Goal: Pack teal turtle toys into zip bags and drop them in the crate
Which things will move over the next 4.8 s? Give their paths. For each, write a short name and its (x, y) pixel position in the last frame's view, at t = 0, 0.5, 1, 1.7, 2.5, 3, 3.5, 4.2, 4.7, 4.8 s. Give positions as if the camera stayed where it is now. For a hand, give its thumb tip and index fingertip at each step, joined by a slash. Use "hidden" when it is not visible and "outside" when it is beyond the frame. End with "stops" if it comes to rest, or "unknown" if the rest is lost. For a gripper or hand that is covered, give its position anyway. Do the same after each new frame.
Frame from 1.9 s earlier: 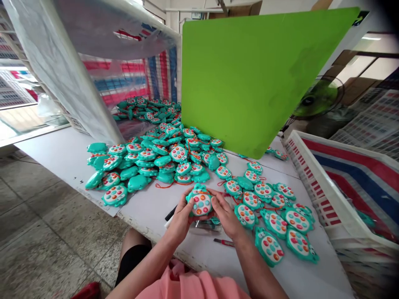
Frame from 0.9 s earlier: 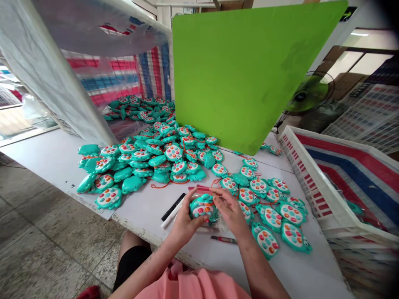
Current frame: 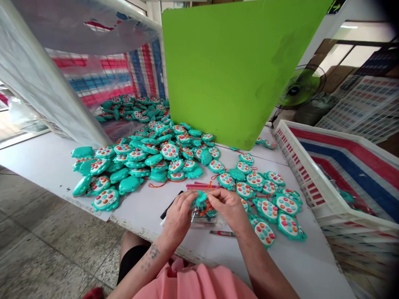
teal turtle toy: (199, 200) (200, 203) (203, 202) (241, 176) (251, 184) (260, 191) stops
teal turtle toy: (217, 166) (217, 166) (217, 166) (217, 166) (222, 178) (199, 200) (200, 204) (245, 188) (246, 193) (246, 193)
left hand: (191, 206)/(199, 194) (203, 208)/(194, 188) (189, 196)/(195, 186) (203, 206)/(202, 197) (197, 198)/(199, 191) (197, 199)/(191, 187) (205, 211)/(192, 186) (201, 206)/(197, 192) (193, 207)/(194, 202) (194, 206)/(194, 202)
right hand: (208, 196)/(206, 198) (217, 187)/(211, 189) (202, 210)/(206, 183) (231, 172)/(235, 165) (222, 188)/(222, 168) (209, 201)/(203, 192) (210, 200)/(204, 193) (240, 175)/(246, 166) (207, 162)/(206, 150) (210, 160)/(210, 151)

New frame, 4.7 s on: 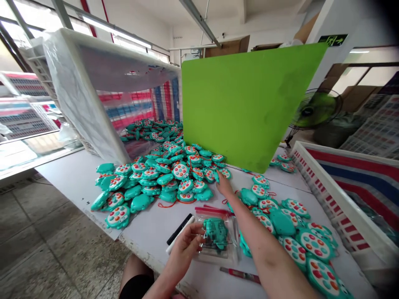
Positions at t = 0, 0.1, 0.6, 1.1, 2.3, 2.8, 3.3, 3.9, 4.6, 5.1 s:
teal turtle toy: (218, 176) (222, 176) (211, 234) (208, 233) (164, 223) (183, 228) (192, 235) (197, 236) stops
small white eraser block: hidden hidden hidden hidden hidden (198, 225) (200, 227) (206, 223) (196, 228) (195, 224)
left hand: (202, 234)/(203, 228) (202, 233)/(203, 228) (210, 233)/(204, 213) (211, 240)/(202, 214) (170, 226)/(162, 210) (193, 233)/(184, 215) (202, 243)/(192, 221) (204, 242)/(194, 223) (207, 246)/(196, 227) (205, 246)/(194, 227)
right hand: (217, 183)/(217, 170) (221, 181)/(221, 172) (219, 223)/(214, 214) (213, 230)/(209, 219) (186, 241)/(181, 240) (200, 221)/(197, 213) (198, 223)/(200, 223) (207, 216)/(203, 215) (195, 228)/(197, 228) (197, 222)/(198, 223)

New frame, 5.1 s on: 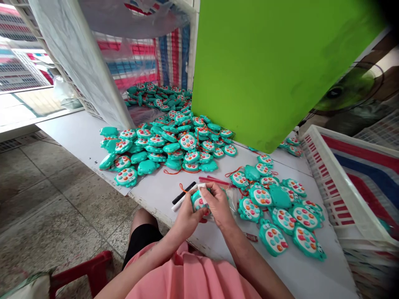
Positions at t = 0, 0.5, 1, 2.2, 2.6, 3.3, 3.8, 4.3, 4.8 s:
teal turtle toy: (200, 201) (202, 200) (195, 200) (273, 181) (273, 181) (273, 181) (273, 181) hidden hidden
teal turtle toy: (230, 150) (230, 150) (230, 150) (230, 150) (228, 149) (206, 192) (205, 198) (266, 178) (268, 185)
small white eraser block: (202, 189) (214, 187) (201, 188) (204, 177) stops
left hand: (210, 207)/(199, 192) (207, 204)/(198, 190) (201, 204)/(191, 190) (201, 191)/(197, 185) (196, 193)/(193, 191) (203, 188)/(201, 180) (203, 194)/(202, 183) (206, 195)/(203, 187) (203, 196)/(202, 194)
right hand: (204, 188)/(204, 188) (216, 180)/(210, 181) (201, 183)/(201, 184) (240, 164)/(241, 156) (227, 155)/(227, 148) (210, 203)/(214, 181) (211, 195)/(209, 185) (257, 175)/(264, 167) (211, 163)/(214, 157)

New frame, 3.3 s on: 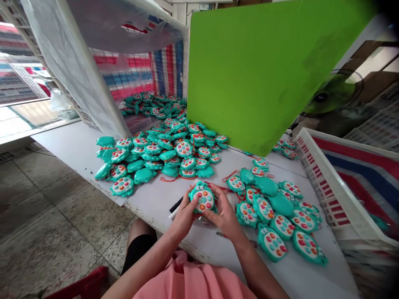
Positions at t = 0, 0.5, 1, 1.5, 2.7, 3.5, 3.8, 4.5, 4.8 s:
teal turtle toy: (203, 199) (202, 204) (261, 182) (263, 189) stops
teal turtle toy: (205, 172) (205, 172) (205, 172) (204, 173) (202, 195) (173, 223) (185, 236) (188, 236) (189, 237)
red utility knife: (224, 236) (224, 236) (224, 236) (224, 236) (224, 236) (224, 236) (228, 238) (203, 234) (203, 234)
left hand: (198, 195)/(197, 186) (199, 201)/(198, 190) (202, 201)/(200, 194) (199, 203)/(199, 201) (199, 202)/(195, 189) (171, 222)/(170, 209) (182, 228)/(183, 221) (185, 227)/(188, 226) (186, 227)/(188, 227)
right hand: (206, 210)/(209, 187) (207, 201)/(205, 191) (252, 179)/(258, 171) (207, 169)/(210, 163) (214, 182)/(206, 185) (212, 202)/(210, 204) (227, 239)/(222, 234) (202, 237)/(200, 238) (202, 236)/(202, 239)

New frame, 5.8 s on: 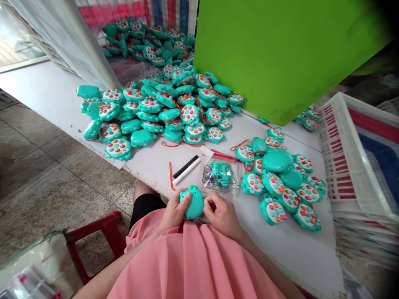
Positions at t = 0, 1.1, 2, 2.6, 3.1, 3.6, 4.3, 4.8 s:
teal turtle toy: (192, 203) (193, 203) (210, 185) (207, 183) (208, 184) (263, 143) (270, 145) (270, 145)
teal turtle toy: (214, 135) (214, 135) (214, 135) (214, 135) (214, 135) (214, 135) (222, 139) (206, 173)
red utility knife: (208, 202) (211, 203) (245, 207) stops
left hand: (190, 194)/(191, 193) (188, 191)/(192, 191) (193, 173)/(191, 179) (203, 181)/(199, 158) (215, 195)/(200, 159) (201, 179)/(196, 162) (204, 180)/(204, 164) (196, 170)/(198, 158)
right hand: (208, 202)/(207, 206) (211, 202)/(209, 205) (210, 185)/(205, 177) (221, 178)/(211, 167) (215, 178)/(208, 169) (247, 148)/(245, 140) (224, 143)/(226, 141) (221, 165)/(213, 158)

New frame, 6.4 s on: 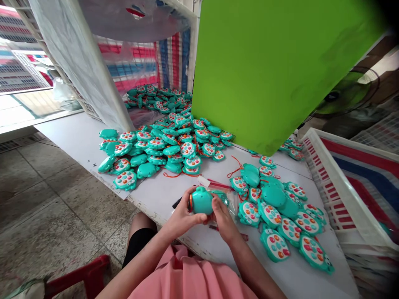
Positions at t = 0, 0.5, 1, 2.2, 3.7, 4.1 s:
teal turtle toy: (202, 201) (203, 203) (255, 171) (262, 170) stops
teal turtle toy: (218, 155) (218, 155) (218, 155) (218, 158) (227, 154) (190, 198)
left hand: (203, 209)/(197, 188) (190, 191)/(194, 192) (172, 194)/(172, 188) (171, 196)/(172, 190) (175, 195)/(177, 191) (188, 189)/(190, 182)
right hand: (210, 202)/(203, 195) (208, 200)/(202, 193) (246, 178)/(244, 169) (213, 163)/(220, 150) (231, 154)/(223, 145) (197, 202)/(200, 177)

